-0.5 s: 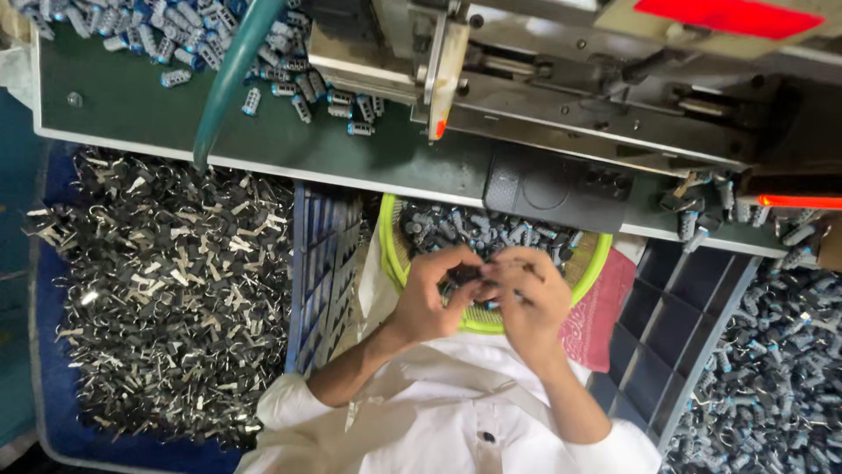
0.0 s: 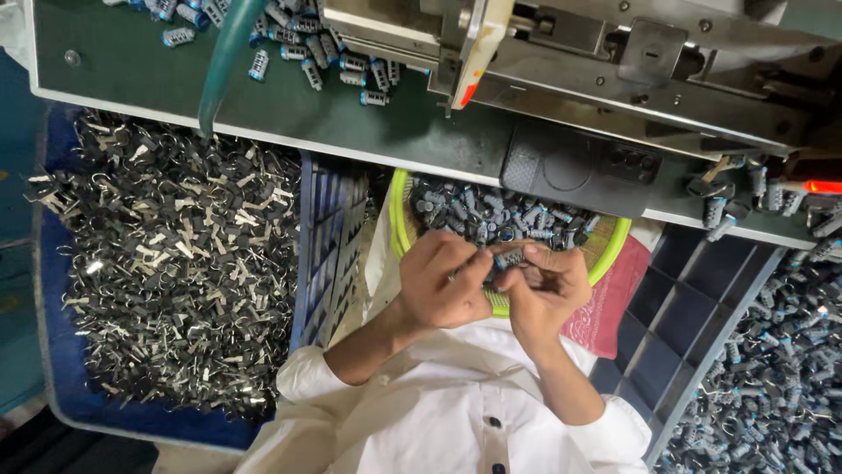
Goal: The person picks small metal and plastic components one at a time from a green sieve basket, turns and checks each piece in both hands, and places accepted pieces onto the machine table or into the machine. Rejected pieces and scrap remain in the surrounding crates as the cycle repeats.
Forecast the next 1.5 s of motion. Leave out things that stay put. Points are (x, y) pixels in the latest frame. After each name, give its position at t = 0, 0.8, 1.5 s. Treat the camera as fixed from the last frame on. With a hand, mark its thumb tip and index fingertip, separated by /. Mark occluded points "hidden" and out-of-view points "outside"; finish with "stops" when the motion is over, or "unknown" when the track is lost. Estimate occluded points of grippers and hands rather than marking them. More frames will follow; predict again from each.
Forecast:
small gray and blue plastic component: (508, 259) (508, 283) (495, 292)
left hand: (476, 265)/(487, 253) (487, 287)/(492, 276) (480, 280)/(481, 289)
right hand: (511, 257)/(537, 255) (508, 285)/(533, 272) (496, 288)/(517, 292)

